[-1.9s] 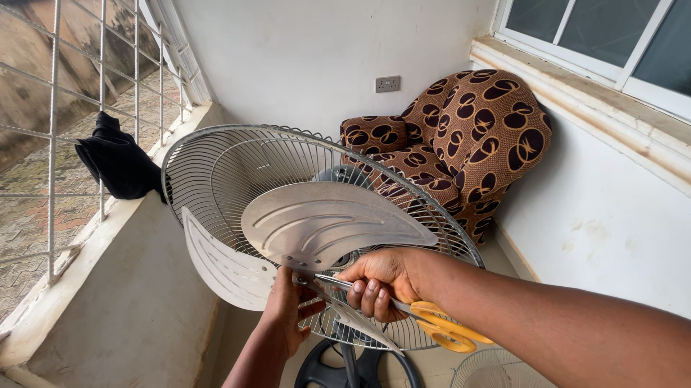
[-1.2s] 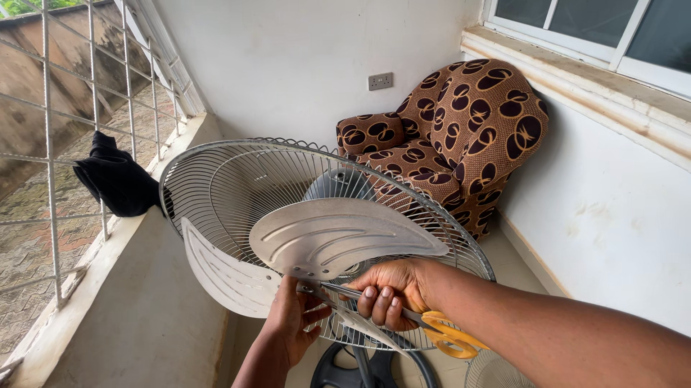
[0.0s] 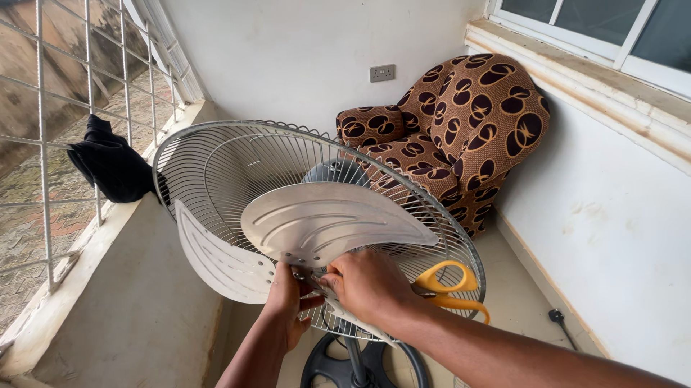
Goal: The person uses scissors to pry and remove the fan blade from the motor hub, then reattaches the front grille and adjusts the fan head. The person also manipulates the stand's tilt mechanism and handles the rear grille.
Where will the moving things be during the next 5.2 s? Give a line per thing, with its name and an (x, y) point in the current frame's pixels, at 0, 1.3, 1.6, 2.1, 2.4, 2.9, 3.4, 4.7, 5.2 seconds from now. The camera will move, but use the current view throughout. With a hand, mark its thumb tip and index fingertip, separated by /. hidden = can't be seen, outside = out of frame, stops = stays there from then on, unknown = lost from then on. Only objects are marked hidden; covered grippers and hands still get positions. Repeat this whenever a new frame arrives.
yellow-handled scissors: (430, 291) (415, 311) (443, 276) (432, 284) (443, 267) (433, 281) (413, 334) (415, 324) (414, 323)
right hand: (327, 283)/(334, 282) (321, 280)/(340, 294) (319, 280)/(342, 300) (315, 280)/(335, 292) (312, 276)/(336, 297) (319, 281)/(339, 291) (331, 283)/(347, 296) (329, 283)/(326, 287) (333, 287)/(327, 277)

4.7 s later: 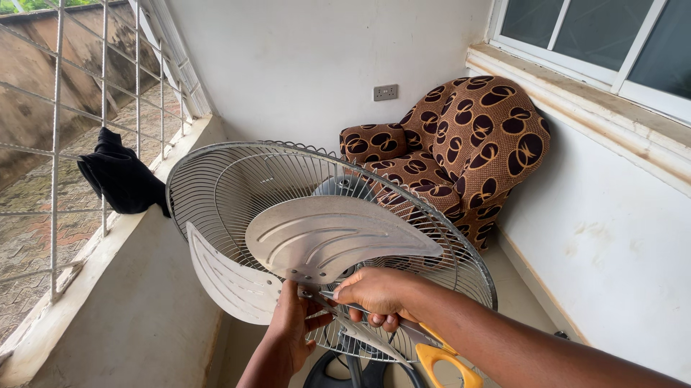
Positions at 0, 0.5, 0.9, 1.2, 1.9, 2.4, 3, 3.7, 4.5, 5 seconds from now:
yellow-handled scissors: (423, 341) (421, 339) (420, 343) (422, 343) (415, 340) (443, 375) outside outside outside outside
standing fan with metal blades: (329, 250) (333, 251) (334, 249) (332, 250) (331, 251) (317, 265) stops
left hand: (292, 273)/(326, 297) (293, 273)/(327, 300) (293, 275)/(328, 300) (295, 275)/(328, 296) (295, 276)/(326, 295) (295, 303)/(309, 316) outside outside outside outside
right hand: (337, 298)/(333, 301) (341, 301)/(333, 291) (340, 301)/(331, 290) (335, 300)/(327, 304) (333, 295)/(327, 296) (376, 318)/(365, 322) (466, 346)/(443, 338) outside outside outside

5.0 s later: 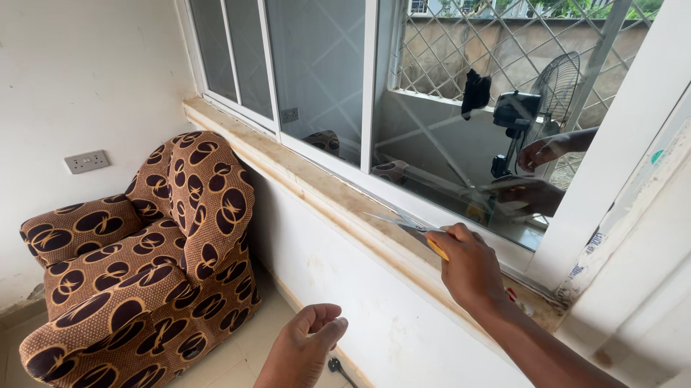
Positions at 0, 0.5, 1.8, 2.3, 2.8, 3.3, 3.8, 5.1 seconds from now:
yellow-handled scissors: (423, 235) (421, 221) hidden hidden hidden hidden hidden hidden
left hand: (345, 315)/(339, 316) (336, 308)/(328, 308) outside outside outside unknown
right hand: (446, 256)/(430, 235) (431, 255)/(421, 244) outside outside outside unknown

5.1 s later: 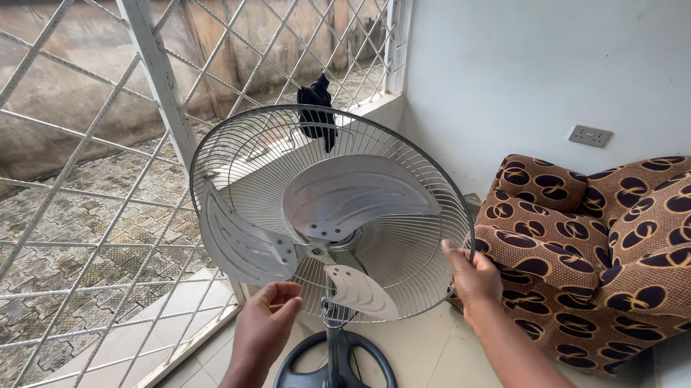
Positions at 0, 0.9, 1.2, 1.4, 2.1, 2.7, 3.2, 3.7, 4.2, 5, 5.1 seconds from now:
standing fan with metal blades: (337, 224) (358, 221) (400, 240) (438, 273) (528, 322) (515, 331) (515, 331) (515, 331) (501, 343) (533, 352) (533, 349)
grey fan control box: (429, 348) (429, 348) (429, 348) (429, 348) (429, 348) (429, 348) (429, 348) (429, 348) (419, 349) (424, 344) (440, 339)
left hand: (298, 300)/(296, 290) (235, 265)/(237, 233) (268, 308)/(270, 283) outside/(312, 380) outside outside (345, 362)/(360, 356) (395, 370)/(413, 355) (397, 377)/(412, 366) (404, 373)/(421, 362) (405, 369)/(422, 360)
right hand: (443, 246)/(450, 261) (400, 269)/(408, 267) (425, 294)/(427, 291) (435, 363)/(435, 360) outside outside outside outside outside (423, 379)/(437, 386) (423, 379)/outside

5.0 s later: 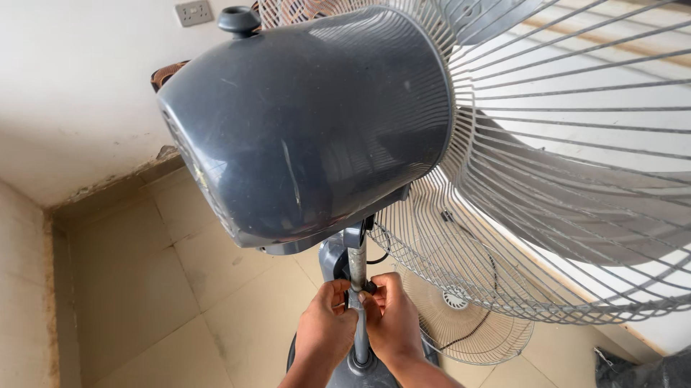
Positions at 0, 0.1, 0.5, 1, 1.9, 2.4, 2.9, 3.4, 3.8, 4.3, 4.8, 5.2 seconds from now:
standing fan with metal blades: (416, 140) (410, 141) (369, 284) stops
black knob with long bolt: (369, 287) (370, 269) (369, 280) (370, 274) (373, 278) (371, 274) (372, 277) (368, 286) (373, 271) (372, 274) (377, 278) (376, 281)
grey fan control box: (334, 261) (336, 239) (337, 243) (337, 243) (336, 244) (333, 243) (333, 247) (331, 256) (336, 256) stops
left hand: (355, 302)/(347, 276) (350, 300)/(345, 275) (357, 304)/(350, 273) (351, 300)/(354, 292) (348, 296)/(353, 298) (344, 290)/(351, 293) (345, 294)/(353, 298) (345, 294)/(351, 299) (348, 294)/(354, 300) (352, 297)/(357, 301) stops
right hand: (364, 283)/(374, 271) (362, 284)/(377, 273) (372, 270)/(375, 271) (378, 264)/(370, 274) (363, 271)/(373, 263) (364, 275)/(370, 279) (362, 285)/(373, 272) (368, 274)/(371, 273) (365, 270)/(373, 267) (374, 269)/(375, 265) (367, 280)/(380, 267) (360, 289)/(380, 264)

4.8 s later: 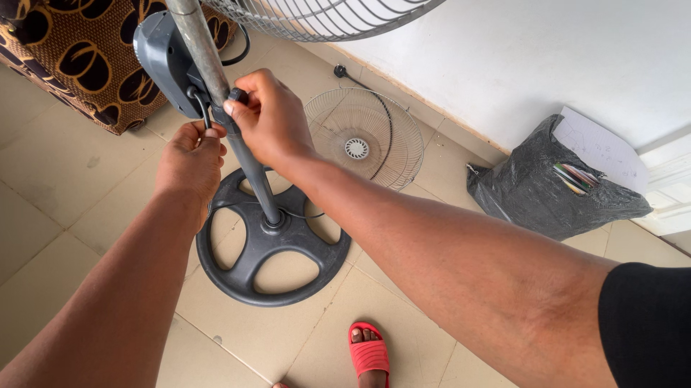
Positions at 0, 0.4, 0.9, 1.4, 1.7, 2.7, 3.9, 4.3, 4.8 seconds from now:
black knob with long bolt: (238, 97) (238, 102) (242, 99) (239, 103) (240, 96) (241, 92) (268, 130) (337, 154) (503, 155)
grey fan control box: (167, 63) (167, 67) (172, 65) (166, 74) (165, 66) (159, 72) (193, 115) stops
left hand: (215, 130)/(227, 137) (218, 132)/(226, 139) (220, 133)/(230, 140) (224, 134)/(229, 137) (216, 130)/(224, 134) (189, 130)/(201, 131) (246, 155)/(243, 145) (331, 172)/(330, 162) (438, 149)/(431, 148)
right hand: (226, 103)/(241, 86) (219, 113)/(240, 83) (224, 96)/(240, 96) (248, 122)/(247, 114) (235, 111)/(251, 92) (235, 102)/(242, 84) (271, 127)/(274, 121) (339, 151)/(337, 148) (516, 156)/(506, 154)

